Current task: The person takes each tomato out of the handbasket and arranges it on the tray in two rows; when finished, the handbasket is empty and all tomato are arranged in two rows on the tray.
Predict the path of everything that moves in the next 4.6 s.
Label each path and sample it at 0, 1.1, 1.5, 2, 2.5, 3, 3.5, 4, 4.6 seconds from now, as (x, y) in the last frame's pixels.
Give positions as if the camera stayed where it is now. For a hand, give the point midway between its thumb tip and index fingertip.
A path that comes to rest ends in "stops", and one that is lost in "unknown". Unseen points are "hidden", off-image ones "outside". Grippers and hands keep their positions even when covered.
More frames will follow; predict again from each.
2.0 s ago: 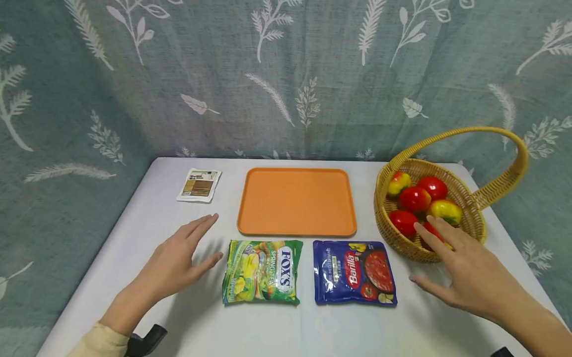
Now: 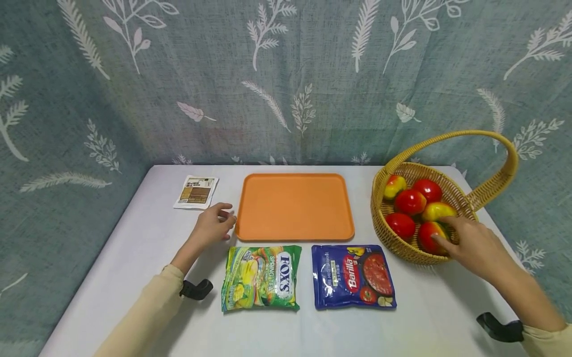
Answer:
yellow-red tomato with green stem: (433, 237) (431, 234) (433, 234) (439, 230) (437, 228) (427, 221) (411, 219) (387, 218) (357, 211)
right hand: (427, 229) (418, 231) (419, 232) (425, 230) (424, 227) (416, 221) (399, 220) (375, 219) (348, 213)

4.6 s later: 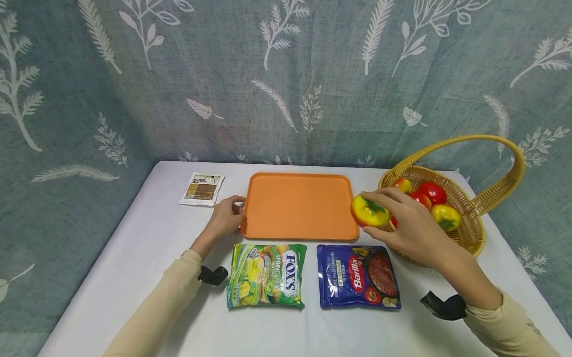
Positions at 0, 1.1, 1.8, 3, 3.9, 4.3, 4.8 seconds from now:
yellow-red tomato with green stem: (371, 210) (316, 194) (288, 185) (267, 182) (264, 183) (265, 183) (269, 183)
right hand: (357, 213) (301, 195) (275, 186) (255, 182) (253, 182) (256, 180) (264, 185)

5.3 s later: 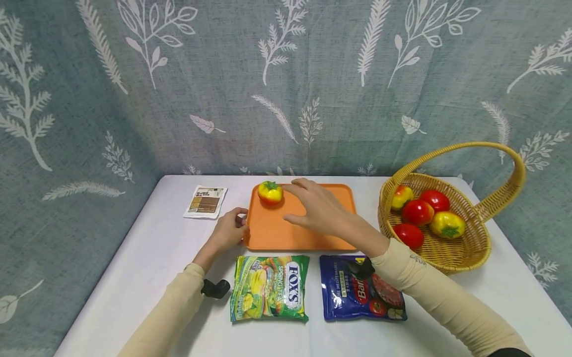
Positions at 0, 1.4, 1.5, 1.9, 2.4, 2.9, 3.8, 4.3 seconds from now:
right hand: (276, 202) (340, 235) (344, 235) (363, 228) (385, 225) (400, 224) (417, 222) (426, 221)

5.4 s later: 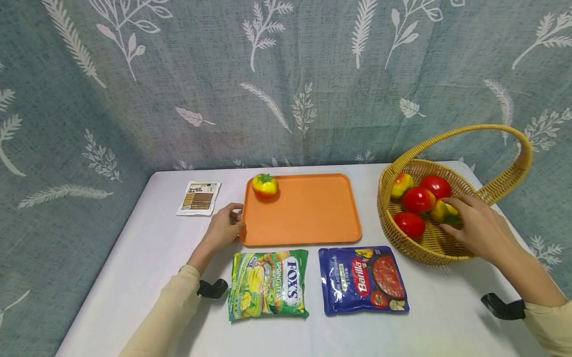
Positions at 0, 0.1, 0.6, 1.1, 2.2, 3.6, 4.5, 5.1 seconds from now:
yellow-red tomato with green stem: (446, 211) (445, 211) (444, 208) (446, 210) (457, 217) (427, 217) (388, 225) (365, 224)
right hand: (434, 214) (433, 214) (431, 212) (433, 213) (443, 213) (415, 214) (382, 215) (359, 214)

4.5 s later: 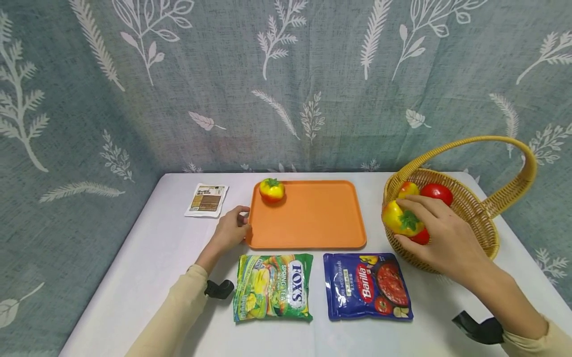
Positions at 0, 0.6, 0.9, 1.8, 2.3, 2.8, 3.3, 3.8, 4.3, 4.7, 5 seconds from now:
yellow-red tomato with green stem: (403, 218) (378, 217) (369, 217) (341, 219) (320, 223) (306, 222) (298, 217) (284, 218) (276, 218) (269, 220) (266, 222)
right hand: (389, 220) (366, 219) (357, 219) (328, 222) (308, 225) (294, 225) (286, 221) (273, 219) (264, 220) (258, 221) (255, 223)

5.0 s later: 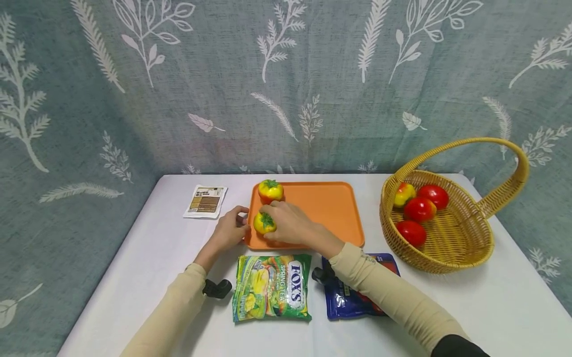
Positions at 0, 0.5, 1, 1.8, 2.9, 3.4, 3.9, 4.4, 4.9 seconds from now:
right hand: (255, 223) (256, 222) (274, 221) (313, 229) (366, 237) (386, 231) (399, 228) (400, 228) (396, 231)

